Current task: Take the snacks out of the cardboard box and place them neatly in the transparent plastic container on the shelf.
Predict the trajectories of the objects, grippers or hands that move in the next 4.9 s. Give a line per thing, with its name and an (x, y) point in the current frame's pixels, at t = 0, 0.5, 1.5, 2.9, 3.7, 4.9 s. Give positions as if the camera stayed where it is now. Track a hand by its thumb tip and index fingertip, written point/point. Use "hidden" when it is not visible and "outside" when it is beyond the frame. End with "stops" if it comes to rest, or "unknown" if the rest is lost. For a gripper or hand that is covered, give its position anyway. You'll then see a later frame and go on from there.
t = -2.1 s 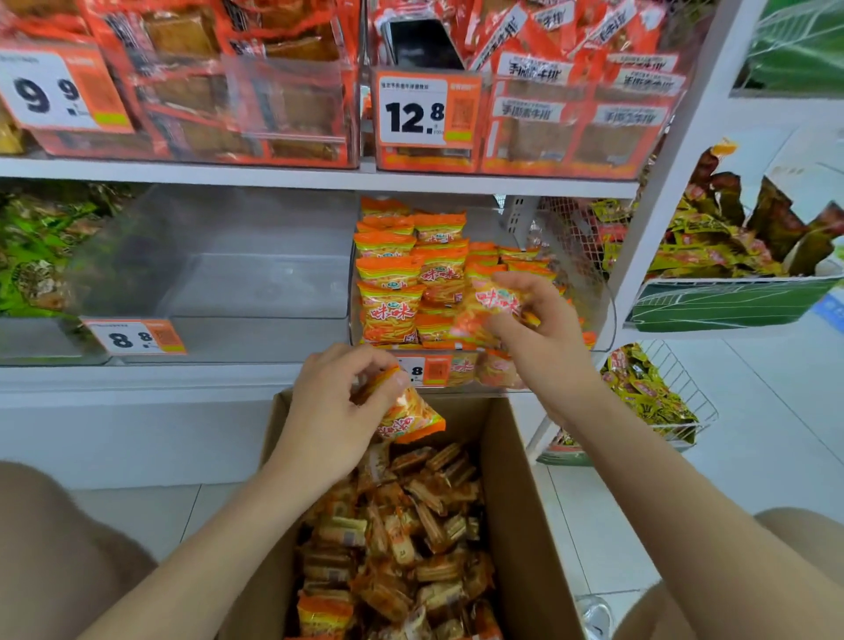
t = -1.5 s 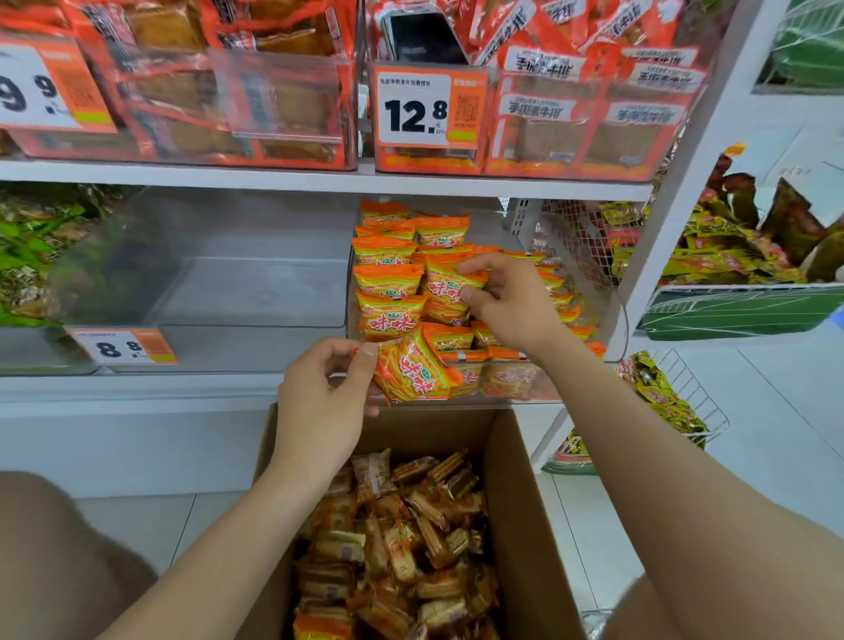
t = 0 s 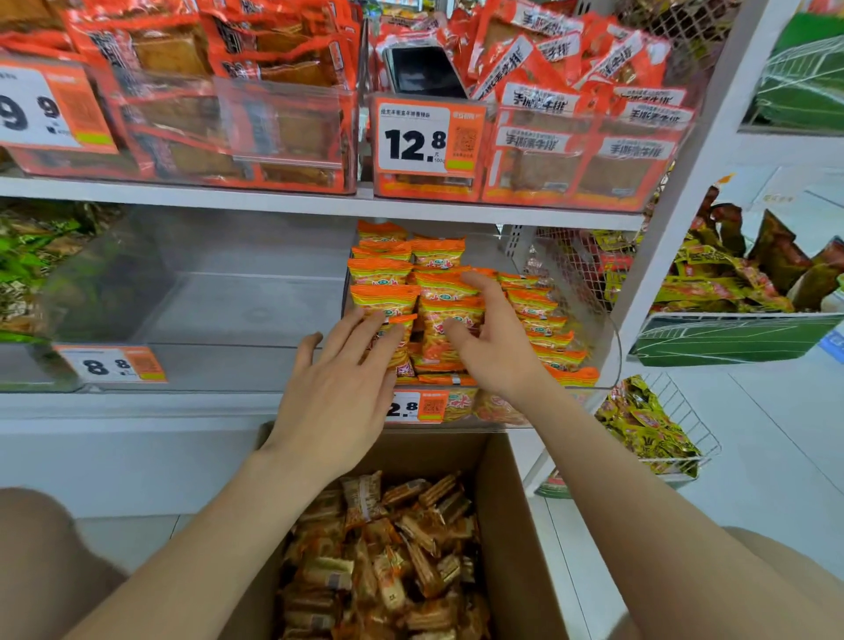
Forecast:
orange snack packet: hidden hidden hidden hidden (403, 560) (512, 250)
orange snack packet: hidden hidden hidden hidden (374, 595) (483, 335)
left hand: (391, 371)/(395, 326) (391, 375)/(397, 325) (413, 385)/(415, 343) outside (375, 564)/(385, 546) (477, 326)/(475, 306)
right hand: (447, 318)/(463, 271) (430, 351)/(435, 293) (458, 319)/(484, 286) outside (424, 587)/(402, 557) (512, 261)/(537, 250)

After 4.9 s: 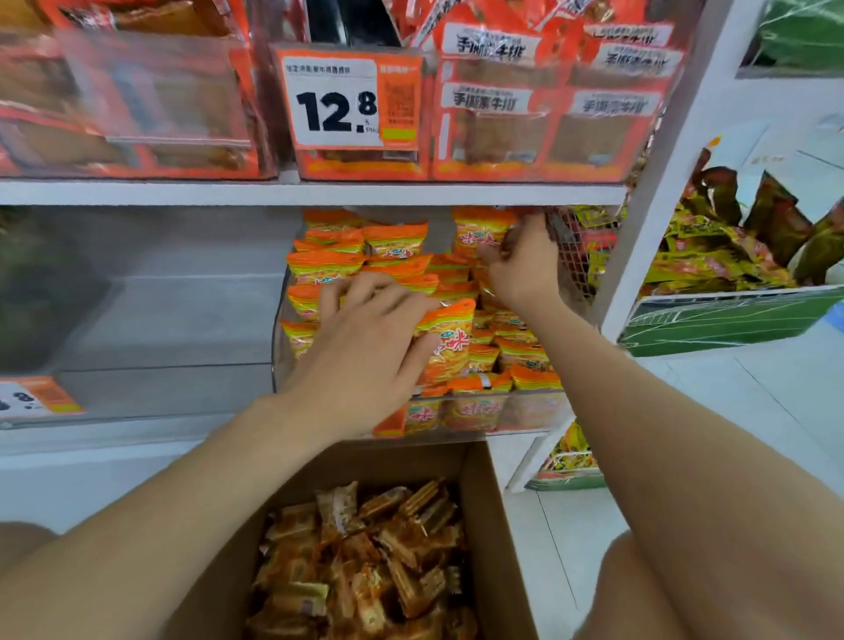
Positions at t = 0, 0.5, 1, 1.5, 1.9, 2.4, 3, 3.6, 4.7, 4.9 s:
orange snack packet: (481, 234) (445, 240) (439, 222) stops
orange snack packet: (446, 338) (446, 337) (471, 298) (449, 253) (445, 248) (444, 238) stops
orange snack packet: hidden hidden hidden hidden hidden hidden hidden (358, 612) (474, 270) (455, 278)
orange snack packet: hidden hidden hidden hidden hidden hidden hidden (331, 631) (437, 416) (436, 414)
left hand: (434, 329)/(435, 304) (436, 324)/(439, 294) (438, 306)/(418, 272) (407, 327)/(400, 299) (407, 327)/(406, 297) outside outside (329, 597)/(340, 588) (433, 403)/(431, 370) (433, 389)/(432, 362)
right hand: (482, 245)/(509, 231) (463, 253)/(480, 224) (477, 294)/(474, 272) (455, 263)/(463, 247) (475, 265)/(468, 235) outside outside (366, 622)/(344, 572) (475, 282)/(500, 247) (457, 284)/(467, 259)

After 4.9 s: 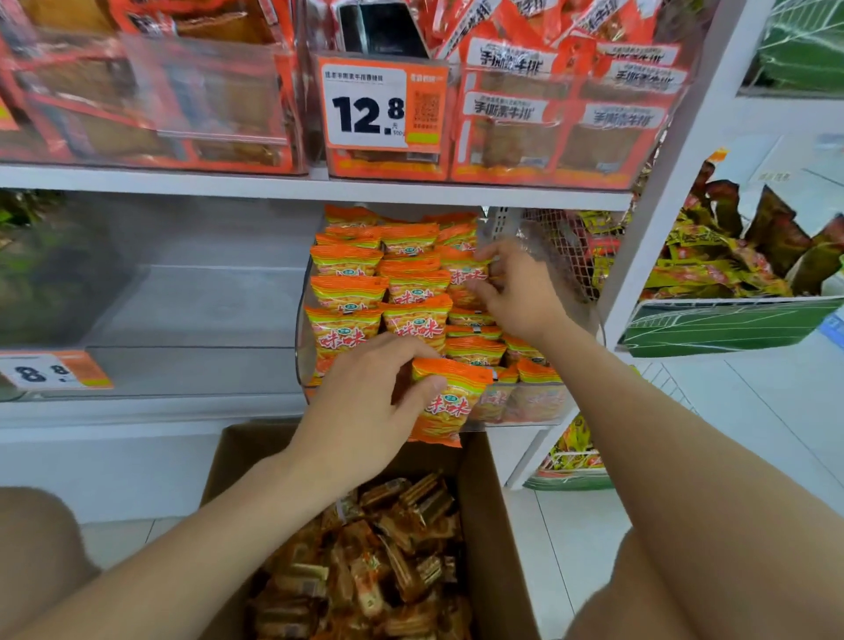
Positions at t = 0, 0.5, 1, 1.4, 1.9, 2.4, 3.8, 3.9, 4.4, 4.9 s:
orange snack packet: (466, 276) (462, 256) stops
orange snack packet: (446, 400) (457, 365) (473, 293) (471, 289) (471, 279) stops
orange snack packet: hidden hidden hidden hidden hidden hidden (442, 457) (493, 391) (483, 316) (472, 300)
orange snack packet: hidden hidden hidden hidden hidden hidden (371, 459) (381, 437) (424, 405) (442, 380)
left hand: (445, 374)/(444, 350) (438, 334)/(428, 321) (407, 366)/(412, 334) (406, 370)/(415, 336) (352, 638)/outside outside (349, 449)/(362, 431) (363, 428)/(374, 406) (419, 388)/(429, 360) (427, 357)/(437, 332)
right hand: (468, 282)/(478, 259) (475, 358)/(474, 335) (485, 290)/(504, 265) (482, 304)/(501, 247) (390, 636)/outside outside (440, 466)/(461, 441) (493, 405)/(516, 390) (487, 329)/(499, 293) (503, 305)/(516, 278)

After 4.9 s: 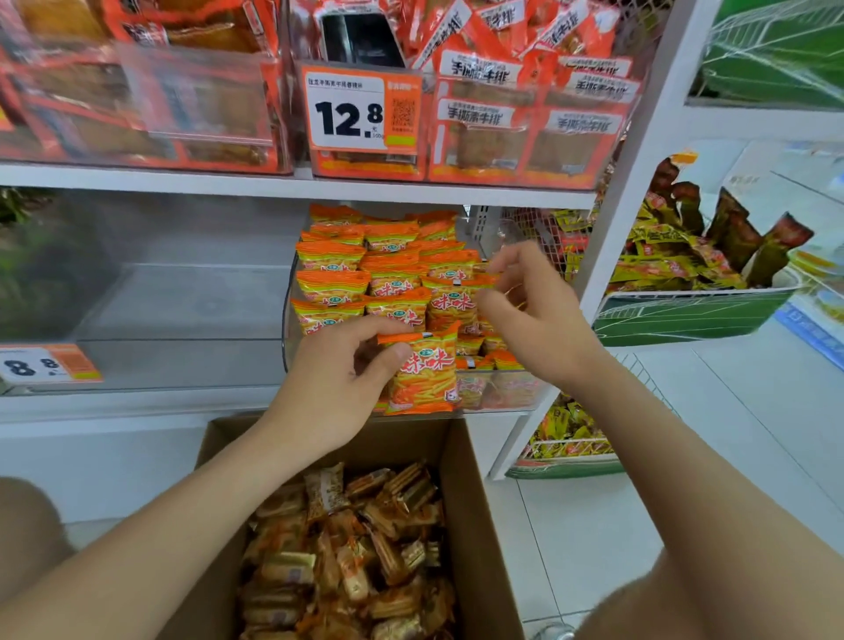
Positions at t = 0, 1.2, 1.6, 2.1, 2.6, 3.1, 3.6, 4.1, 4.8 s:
orange snack packet: (422, 368) (443, 332) (445, 327) (455, 324) stops
orange snack packet: hidden hidden hidden outside outside outside (364, 503) (437, 430) (511, 249)
orange snack packet: hidden hidden hidden outside outside outside (332, 523) (368, 472) (472, 309)
left hand: (405, 344)/(415, 320) (396, 300)/(376, 252) (378, 326)/(373, 314) outside outside/(376, 634) outside (330, 527)/(342, 507) (347, 467)/(361, 448) (461, 335)/(451, 284)
right hand: (476, 296)/(488, 270) (444, 295)/(452, 261) (457, 311)/(449, 287) outside outside outside/(401, 602) (373, 514)/(388, 461) (435, 444)/(469, 387) (520, 259)/(526, 232)

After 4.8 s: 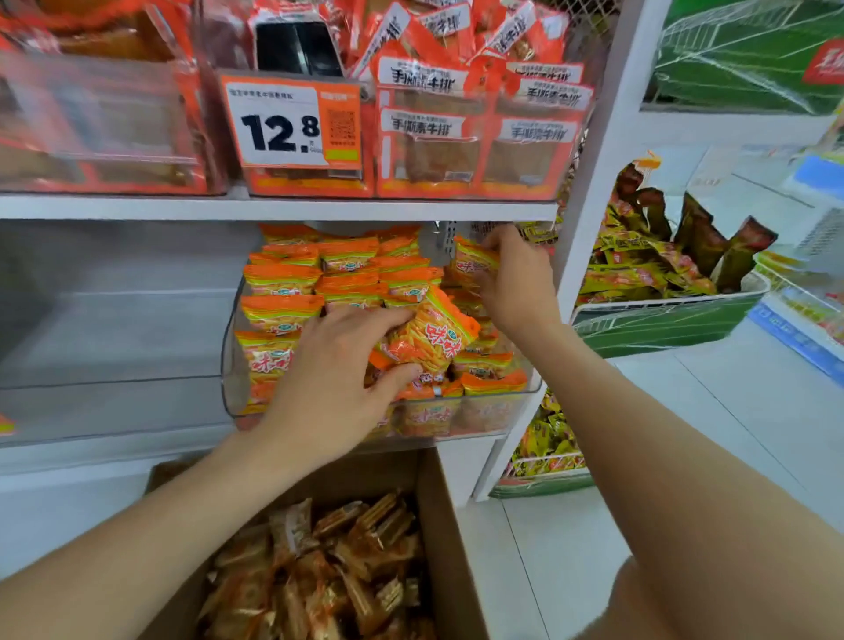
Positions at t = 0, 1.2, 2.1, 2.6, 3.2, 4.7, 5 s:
orange snack packet: (473, 265) (451, 237) stops
orange snack packet: (430, 335) (434, 329) (452, 252) (462, 252) stops
orange snack packet: hidden hidden hidden hidden hidden (330, 516) (442, 390)
orange snack packet: outside outside outside outside outside (282, 607) (332, 514)
left hand: (420, 363)/(407, 308) (435, 354)/(414, 310) (411, 371)/(412, 309) (383, 432)/(393, 416) outside (292, 609)/(271, 571) (337, 512)/(319, 481)
right hand: (486, 274)/(491, 246) (452, 298)/(449, 295) (485, 270)/(468, 243) (453, 332)/(445, 322) outside (374, 504)/(353, 492) (495, 391)/(467, 363)

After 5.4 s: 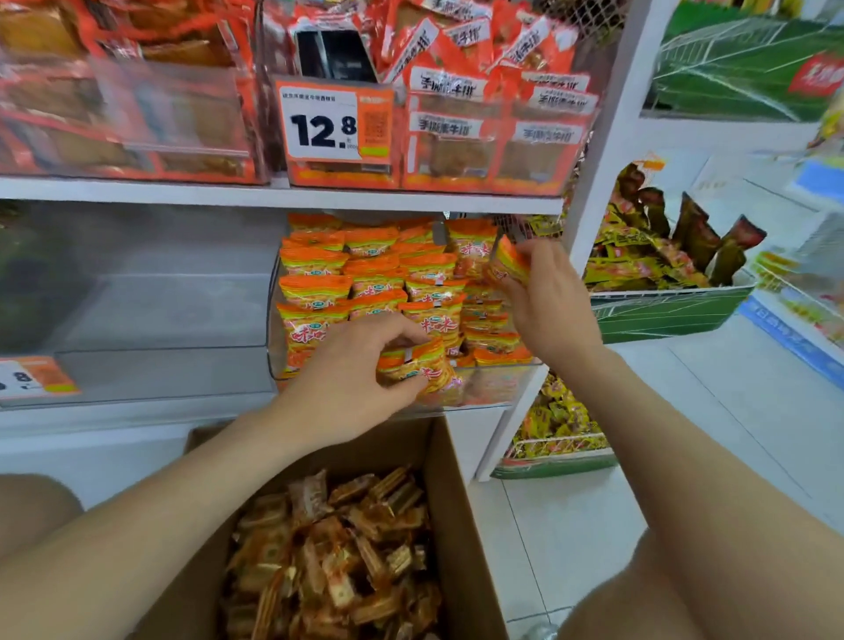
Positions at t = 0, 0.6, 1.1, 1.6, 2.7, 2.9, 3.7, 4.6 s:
orange snack packet: (509, 264) (470, 267) (474, 255) stops
orange snack packet: (422, 368) (442, 352) (475, 330) (484, 289) (476, 281) (478, 280) (464, 259) (484, 284)
left hand: (430, 378)/(434, 338) (451, 356)/(452, 320) (473, 336)/(450, 267) (415, 332)/(405, 287) (425, 329)/(446, 286) (427, 342)/(449, 298) (404, 331)/(411, 279) (358, 392)/(340, 376)
right hand: (507, 278)/(523, 251) (505, 281)/(480, 251) (475, 324)/(468, 303) (492, 281)/(483, 265) (489, 282)/(482, 248) (506, 284)/(490, 257) (477, 274)/(465, 246) (449, 368)/(454, 356)

